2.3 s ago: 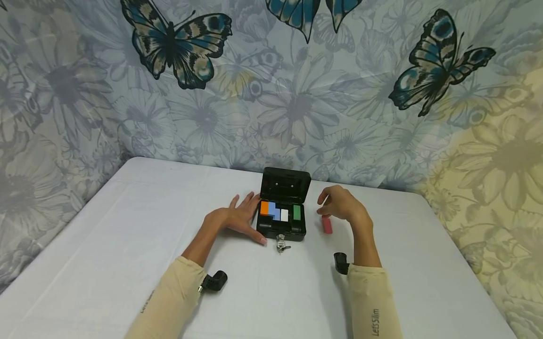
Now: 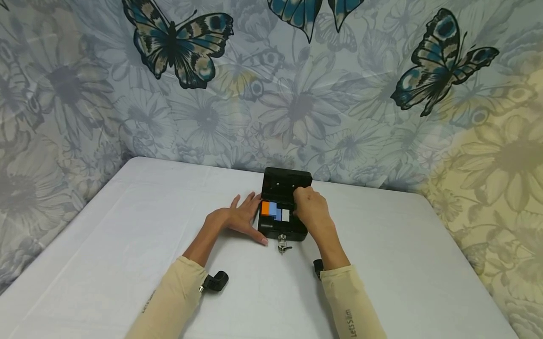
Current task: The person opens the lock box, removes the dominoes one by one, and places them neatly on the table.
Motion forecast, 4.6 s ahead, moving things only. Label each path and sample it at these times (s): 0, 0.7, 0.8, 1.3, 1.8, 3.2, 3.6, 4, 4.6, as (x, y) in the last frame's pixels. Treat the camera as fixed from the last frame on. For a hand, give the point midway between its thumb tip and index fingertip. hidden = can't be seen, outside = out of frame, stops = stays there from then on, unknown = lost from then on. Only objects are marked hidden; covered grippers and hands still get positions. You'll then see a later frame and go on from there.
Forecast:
green domino: hidden (298, 212) (297, 212) (297, 213) (296, 211) (301, 196) (303, 199) (306, 197) (314, 196)
right hand: (303, 211) (305, 212) (305, 212) (303, 214) (301, 212) (307, 193) (308, 194) (312, 194) (321, 193)

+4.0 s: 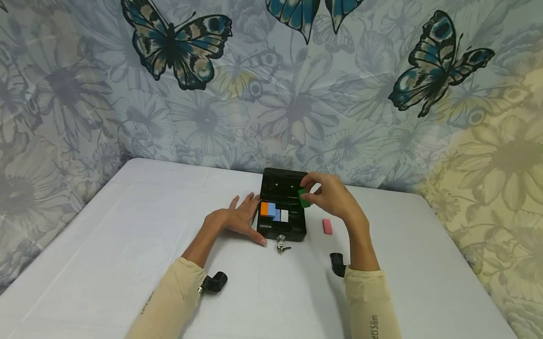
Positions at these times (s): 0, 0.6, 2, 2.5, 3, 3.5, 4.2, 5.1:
green domino: (305, 198) (313, 197) (338, 221) (339, 227) stops
right hand: (310, 194) (319, 193) (345, 218) (347, 225) (343, 224) (343, 225) (342, 222) (320, 205)

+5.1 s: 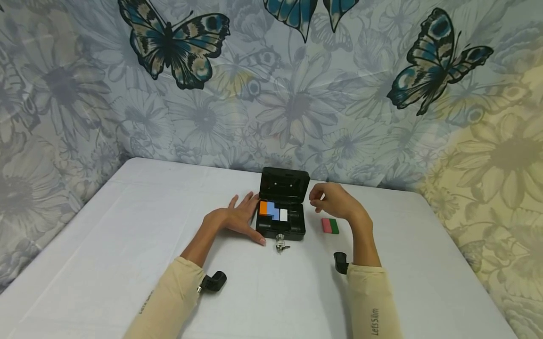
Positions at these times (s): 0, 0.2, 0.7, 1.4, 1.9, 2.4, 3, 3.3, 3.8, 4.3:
light blue domino: (271, 208) (271, 208) (271, 208) (271, 208) (271, 208) (270, 209) (270, 209) (271, 206) (277, 202) (281, 198)
right hand: (319, 204) (309, 201) (292, 205) (281, 205) (278, 206) (276, 208) (277, 207) (279, 202) (285, 197) (290, 194)

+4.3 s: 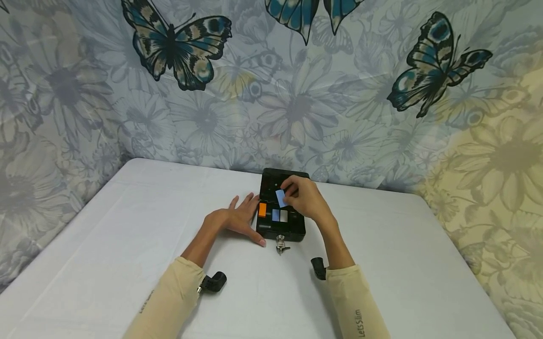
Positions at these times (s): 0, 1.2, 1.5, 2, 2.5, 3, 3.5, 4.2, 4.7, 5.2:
light blue domino: (282, 199) (288, 197) (288, 198) (290, 198) (299, 196) (306, 195) (319, 197) (338, 207) (345, 222) (344, 228)
right hand: (290, 195) (296, 194) (296, 195) (299, 194) (308, 192) (315, 192) (327, 193) (346, 204) (354, 220) (353, 227)

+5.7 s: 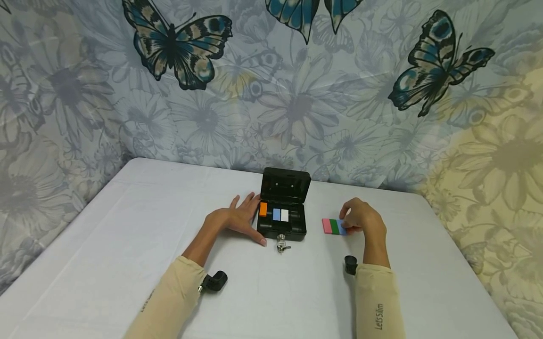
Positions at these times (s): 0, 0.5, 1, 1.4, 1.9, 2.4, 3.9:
right hand: (351, 226) (350, 226) (352, 220) (343, 211) (331, 203) (318, 199) (272, 205)

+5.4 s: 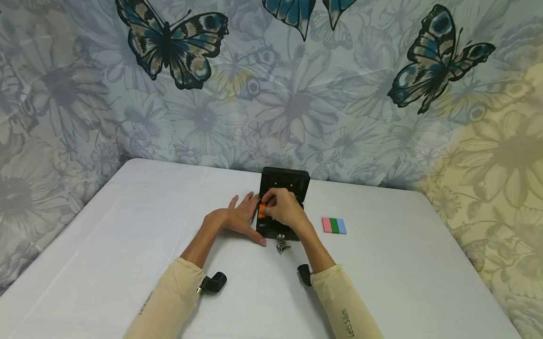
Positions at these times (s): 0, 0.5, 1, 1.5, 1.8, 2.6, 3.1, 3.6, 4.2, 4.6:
orange domino: (263, 210) (264, 209) (273, 205) (290, 199) (297, 198) (315, 197) (328, 197) (339, 204) (352, 221) (350, 225)
right hand: (269, 208) (269, 206) (280, 201) (298, 197) (306, 195) (324, 194) (335, 194) (349, 203) (362, 220) (362, 224)

